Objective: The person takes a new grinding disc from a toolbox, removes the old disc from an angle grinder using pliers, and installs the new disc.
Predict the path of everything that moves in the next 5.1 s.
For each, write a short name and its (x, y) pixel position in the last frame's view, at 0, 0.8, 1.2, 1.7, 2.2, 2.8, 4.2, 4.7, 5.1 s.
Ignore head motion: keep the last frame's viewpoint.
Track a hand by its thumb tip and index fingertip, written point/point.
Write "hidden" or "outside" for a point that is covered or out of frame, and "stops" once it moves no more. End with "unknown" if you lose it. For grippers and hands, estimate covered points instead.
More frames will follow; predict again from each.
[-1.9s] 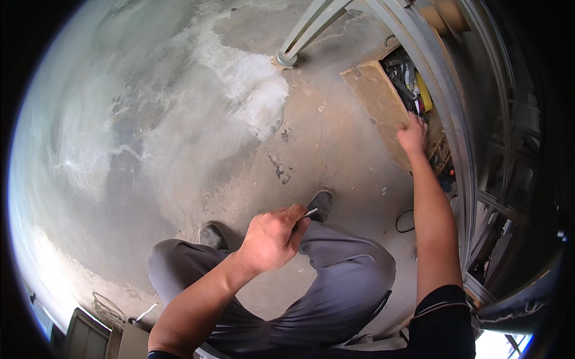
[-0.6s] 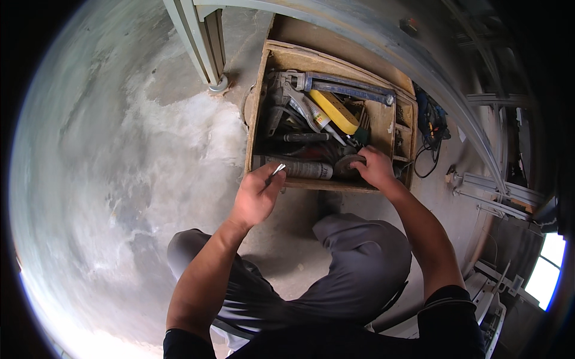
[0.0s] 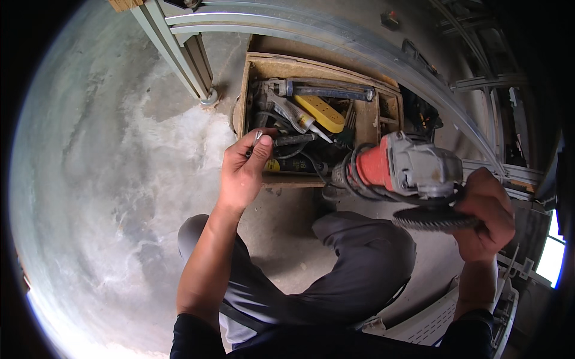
red angle grinder with cord: (395, 171) (290, 275) (272, 278) (253, 268) (206, 274) (212, 284) (207, 284) (207, 283) (220, 285)
small black-handled pliers: (255, 142) (267, 245) hidden hidden hidden hidden hidden hidden hidden
wooden compartment tray with screws: (389, 117) (389, 117) (389, 117) (389, 117) (389, 117) (397, 137) (324, 128) (322, 125) (295, 123)
left hand: (271, 139)/(280, 135) (238, 264)/(297, 244) (222, 269)/(266, 238) (219, 236)/(258, 234) (205, 251)/(206, 254) (218, 272)/(221, 268) (210, 271)/(209, 269) (210, 272)/(213, 266) (202, 255)/(222, 263)
right hand: (445, 213)/(460, 207) (351, 214)/(334, 208) (299, 167)/(305, 168) (462, 287)/(457, 288) (418, 286)/(420, 291) (366, 137)/(376, 143) (300, 141)/(306, 143) (304, 144)/(312, 142) (276, 130)/(286, 132)

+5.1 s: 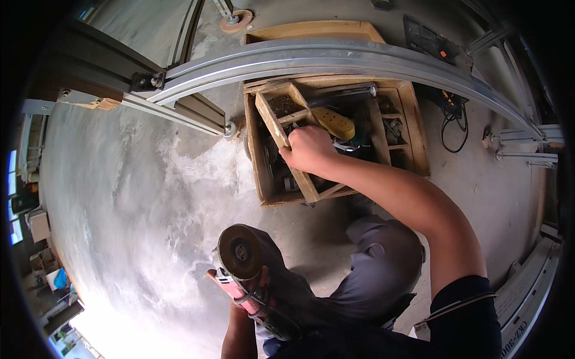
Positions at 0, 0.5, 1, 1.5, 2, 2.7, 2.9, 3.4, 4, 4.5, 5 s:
red angle grinder with cord: (249, 296) (247, 297) (246, 298) (240, 286) (234, 279) (243, 294) (247, 298) (249, 301) (251, 301) (249, 302) (267, 286)
wooden compartment tray with screws: (301, 142) (279, 146) (276, 142) stops
wooden compartment tray: (394, 130) (394, 130) (392, 132) (383, 131) (370, 133) (375, 135) stops
thin black cutting disc: hidden hidden hidden hidden hidden hidden hidden (405, 137) (404, 144) (407, 139) (300, 247)
left hand: (233, 272)/(251, 277) (225, 277)/(259, 270) (234, 277)/(258, 271) (234, 266)/(249, 260) (227, 264)/(238, 261) (213, 274)/(245, 271) (252, 286)/(258, 281) (247, 288)/(252, 287) (253, 288)/(258, 287) (223, 284)/(254, 273) (236, 266)/(268, 261)
right hand: (287, 152)/(298, 151) (272, 156)/(273, 153) (392, 152)/(392, 146) (384, 154)/(383, 149) (376, 156)/(374, 149) (408, 159)/(405, 152) (412, 160)/(409, 153) (415, 158)/(413, 151) (413, 155)/(411, 148) (407, 153)/(410, 146) (292, 236)/(306, 229)

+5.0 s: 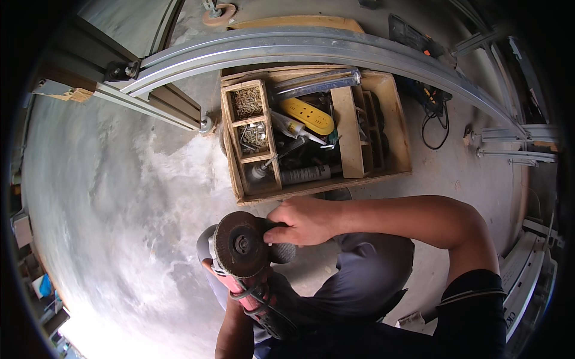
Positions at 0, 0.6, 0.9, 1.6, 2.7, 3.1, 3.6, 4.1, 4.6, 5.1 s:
red angle grinder with cord: (246, 287) (250, 298) (251, 297) (250, 294) (249, 292) (248, 290) (253, 286) (244, 346) hidden hidden
wooden compartment tray with screws: (253, 137) (253, 137) (253, 137) (253, 137) (365, 127) (390, 121) (390, 120) hidden hidden hidden
wooden compartment tray: (354, 131) (355, 130) (354, 130) (369, 126) (361, 130) (358, 131) hidden hidden hidden hidden
thin black cutting disc: (279, 246) (284, 250) (284, 248) (285, 244) (283, 243) (283, 243) (287, 236) (219, 297) hidden hidden
left hand: (214, 268)/(246, 261) (214, 261)/(243, 252) (220, 265)/(248, 256) (219, 255)/(243, 245) (240, 273)/(260, 270) (238, 258)/(251, 255) (221, 258)/(249, 241) (195, 326)/(211, 291) unknown
right hand: (271, 235)/(284, 227) (367, 142)/(361, 102) (360, 145)/(359, 103) (378, 146)/(369, 107) (378, 125)/(389, 132) (400, 122)/(408, 127) (413, 107)/(428, 114) (198, 288)/(196, 252) unknown

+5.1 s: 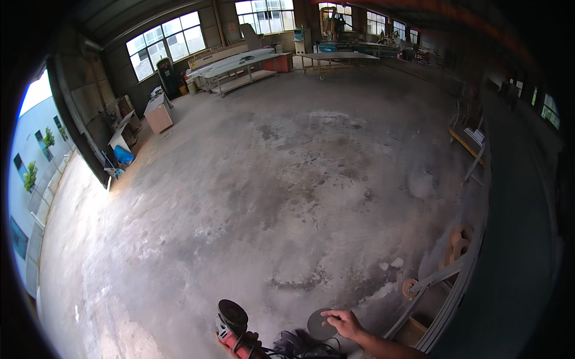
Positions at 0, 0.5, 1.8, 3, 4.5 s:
red angle grinder with cord: (237, 340) (263, 191) (332, 73) (358, 55) (380, 51)
thin black cutting disc: (323, 324) (388, 274) hidden (389, 98) (385, 60)
left hand: (214, 327)/(239, 317) (245, 180)/(267, 175) (322, 68)/(332, 67) (352, 51)/(357, 52) (375, 49)/(378, 49)
right hand: (330, 319)/(323, 315) (393, 280)/(393, 281) (387, 156)/(387, 158) (391, 101)/(391, 102) (385, 62)/(385, 63)

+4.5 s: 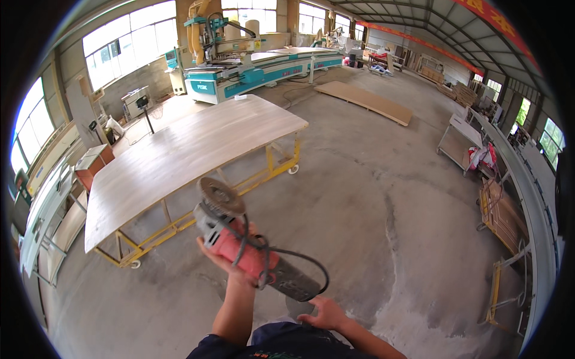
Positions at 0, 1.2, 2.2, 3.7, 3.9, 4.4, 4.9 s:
red angle grinder with cord: (248, 254) (315, 97) (280, 109) (264, 112) (263, 106) (261, 97) (262, 88)
thin black cutting disc: (301, 305) (345, 91) (267, 77) (260, 101) stops
left hand: (198, 238)/(238, 217) (296, 92)/(303, 87) (275, 109)/(270, 109) (258, 114)/(261, 116) (255, 121)/(259, 124) (255, 98)/(255, 104) (257, 88)/(253, 92)
right hand: (300, 317)/(303, 298) (349, 106)/(346, 98) (270, 83)/(266, 83) (266, 108)/(262, 116) (265, 104)/(260, 109) (264, 93)/(257, 98) (267, 86)/(258, 86)

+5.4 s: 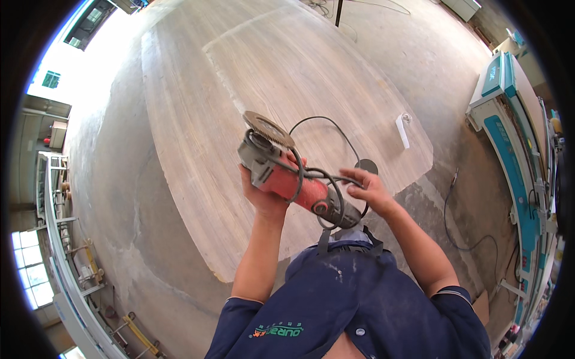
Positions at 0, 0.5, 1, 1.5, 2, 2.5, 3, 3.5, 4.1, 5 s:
red angle grinder with cord: (292, 184) (266, 167) (263, 200) (227, 196) (268, 220) (253, 215) (291, 213) (285, 218) (291, 210) (303, 222)
left hand: (238, 164)/(276, 145) (214, 167)/(231, 144) (202, 194)/(239, 169) (188, 199)/(204, 177) (233, 210)/(269, 188) (208, 198)/(237, 183) (249, 187)/(276, 175) (246, 195)/(277, 186) (256, 181)/(286, 175) (263, 203)/(289, 183)
right hand: (348, 188)/(342, 171) (340, 200)/(331, 198) (366, 117)/(358, 126) (384, 142)/(392, 130) (302, 155)/(293, 154) (380, 158)/(363, 133) (263, 155)/(265, 156) (264, 169)/(263, 168) (264, 151)/(270, 157) (304, 199)/(284, 181)

